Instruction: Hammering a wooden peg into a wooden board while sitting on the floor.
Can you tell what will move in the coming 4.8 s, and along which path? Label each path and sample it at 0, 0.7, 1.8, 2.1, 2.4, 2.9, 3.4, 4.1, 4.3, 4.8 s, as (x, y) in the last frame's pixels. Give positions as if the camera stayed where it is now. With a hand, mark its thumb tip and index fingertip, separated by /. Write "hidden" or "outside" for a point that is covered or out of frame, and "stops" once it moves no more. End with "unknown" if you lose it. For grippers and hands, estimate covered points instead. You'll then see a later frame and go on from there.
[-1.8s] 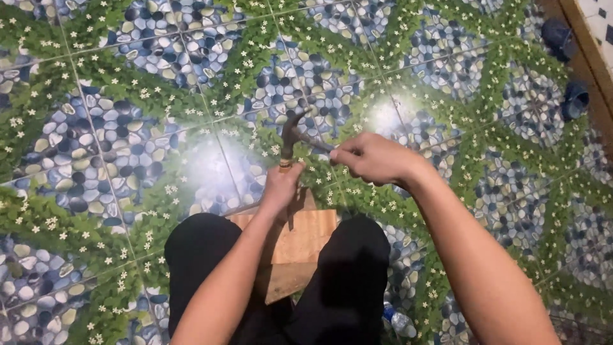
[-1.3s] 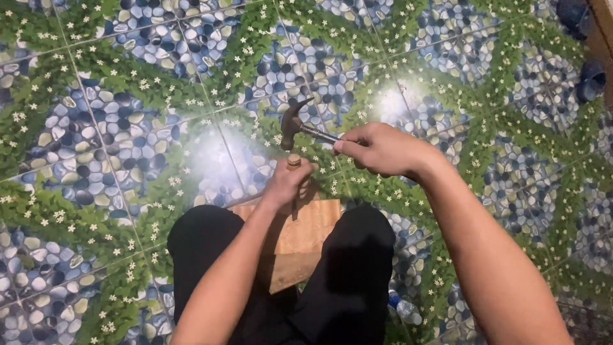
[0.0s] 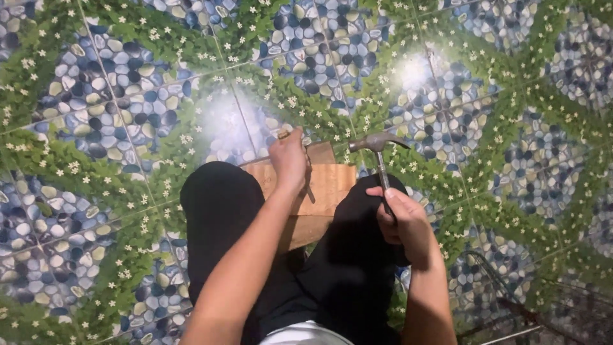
metal claw hammer: (382, 171) (384, 170) (384, 237) (477, 293) (423, 247) (358, 238) (334, 216) (309, 226) stops
wooden-handled chisel (peg): (296, 163) (307, 162) (327, 194) (325, 187) (320, 182) (225, 177) (219, 180) (221, 176) stops
left hand: (296, 133)/(296, 145) (327, 146)/(319, 169) (350, 181)/(332, 199) (348, 174)/(332, 193) (336, 176)/(332, 193) (234, 147)/(235, 184) (198, 148)/(198, 181) (198, 142)/(201, 175) stops
right hand: (389, 191)/(369, 191) (390, 191)/(368, 192) (383, 303)/(388, 281) (407, 304)/(407, 297) (406, 278)/(407, 284) (363, 266)/(358, 276) (337, 245)/(338, 230) (316, 185)/(314, 183) (311, 180)/(310, 180) (320, 176)/(323, 174)

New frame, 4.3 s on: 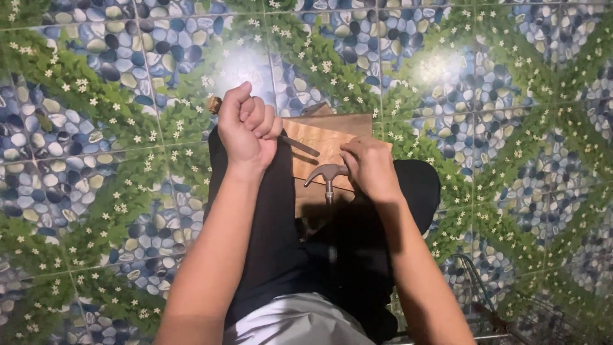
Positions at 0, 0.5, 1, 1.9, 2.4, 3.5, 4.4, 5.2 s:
metal claw hammer: (329, 199) (329, 199) (329, 199) (408, 233) (407, 230) (416, 215) (380, 185) (398, 211)
wooden-handled chisel (peg): (261, 128) (263, 126) (272, 127) (344, 144) (342, 141) (366, 162) (360, 139) (380, 176)
left hand: (246, 85)/(241, 122) (250, 85)/(244, 121) (279, 89)/(271, 127) (373, 131)/(347, 156) (372, 127)/(345, 151) (389, 164)/(366, 171) (386, 136)/(360, 143) (390, 184)/(408, 206)
right hand: (341, 153)/(340, 153) (349, 152)/(353, 150) (323, 215)/(333, 210) (392, 258)/(388, 262) (391, 257)/(387, 260) (412, 255)/(398, 231) (368, 132)/(360, 121) unknown

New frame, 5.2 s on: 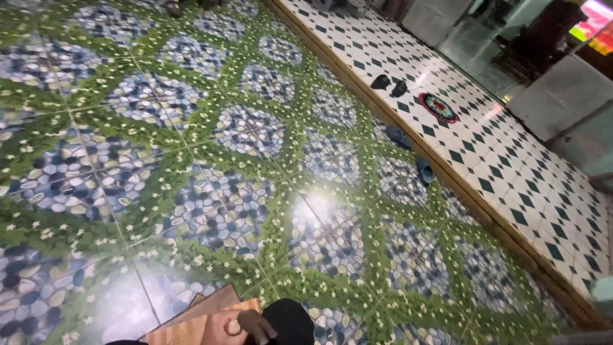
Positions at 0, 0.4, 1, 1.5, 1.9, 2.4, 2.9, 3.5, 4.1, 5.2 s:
metal claw hammer: outside outside outside outside outside outside (239, 336) outside outside outside
wooden-handled chisel (peg): (233, 329) (208, 338) (199, 331) (205, 328) (207, 324) (212, 322) (209, 324) (216, 326) (219, 328) (208, 322)
left hand: (245, 330)/(264, 339) (227, 316)/(215, 338) (219, 311)/(201, 337) (224, 307)/(203, 333) (228, 304)/(206, 330) (230, 304)/(210, 330) (227, 305)/(224, 311) (237, 319)/(221, 334) (238, 313)/(223, 336) (225, 303)/(209, 329)

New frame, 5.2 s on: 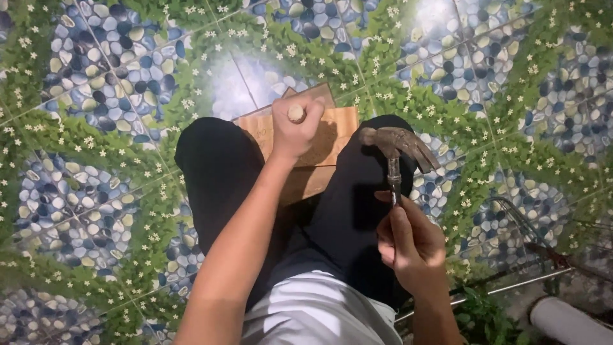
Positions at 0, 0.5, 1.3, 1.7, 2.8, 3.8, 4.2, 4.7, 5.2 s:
metal claw hammer: (395, 180) (389, 175) (380, 170) (377, 161) (372, 169) (372, 169) (372, 158) (367, 167) (388, 164)
wooden-handled chisel (peg): (297, 119) (302, 125) (299, 123) (307, 125) (314, 124) (322, 125) (324, 122) (322, 126) (322, 127)
left hand: (317, 101)/(297, 126) (323, 107)/(299, 132) (317, 102)/(302, 129) (325, 104)/(305, 130) (335, 114)/(320, 128) (339, 108)/(320, 129) (343, 114)/(334, 126) (339, 113)/(326, 128) (342, 109)/(320, 134)
right hand: (395, 214)/(375, 194) (390, 208)/(369, 191) (383, 202)/(361, 186) (381, 196)/(358, 177) (369, 206)/(349, 180) (377, 205)/(361, 184) (374, 192)/(357, 172) (372, 201)/(357, 176) (390, 202)/(371, 177)

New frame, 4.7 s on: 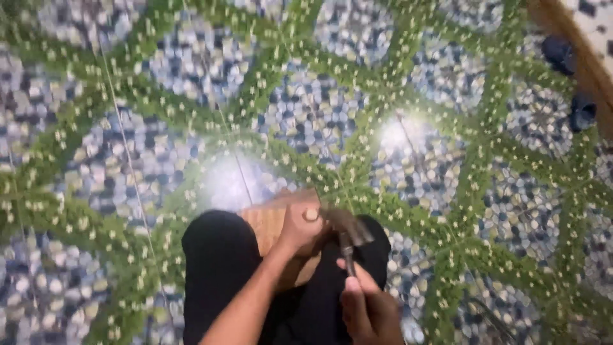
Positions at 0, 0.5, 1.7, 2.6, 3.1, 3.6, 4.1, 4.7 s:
metal claw hammer: (347, 252) (362, 250) (317, 218) (341, 234) (334, 247) (315, 259) (331, 268) (346, 262)
wooden-handled chisel (peg): (310, 218) (311, 219) (287, 211) (308, 223) (305, 222) (301, 222) (301, 221) (272, 224)
left hand: (323, 209)/(313, 221) (326, 207)/(309, 225) (300, 190)/(299, 209) (323, 201)/(316, 228) (321, 203)/(312, 228) (314, 201)/(303, 227) (314, 202)/(300, 227) (289, 203)/(274, 228)
right hand: (351, 280)/(339, 259) (366, 282)/(350, 261) (334, 229)/(340, 231) (348, 249)/(355, 254) (331, 281)/(323, 270) (310, 292)/(308, 273) (321, 295)/(310, 288) (344, 293)/(330, 280)

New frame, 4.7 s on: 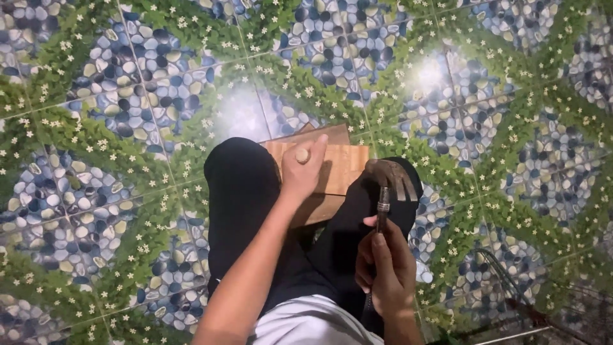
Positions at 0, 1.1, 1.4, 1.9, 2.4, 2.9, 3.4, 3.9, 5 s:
metal claw hammer: (383, 207) (388, 207) (388, 207) (388, 198) (373, 194) (355, 182) (377, 196) (387, 197) (363, 190)
wooden-handled chisel (peg): (303, 160) (312, 155) (316, 156) (324, 157) (320, 153) (322, 153) (319, 141) (330, 146) (337, 148)
left hand: (323, 139)/(304, 165) (334, 135)/(312, 160) (339, 135)/(317, 160) (347, 139)/(322, 161) (340, 141)/(331, 153) (346, 142)/(332, 162) (343, 123)/(323, 150) (351, 128)/(332, 154) (360, 138)/(350, 156)
right hand: (378, 238)/(363, 223) (383, 235)/(368, 223) (383, 234)/(367, 222) (386, 230)/(367, 214) (371, 228)/(351, 208) (362, 218)/(345, 203) (379, 223)/(360, 210) (388, 222)/(370, 208) (363, 216)/(343, 204)

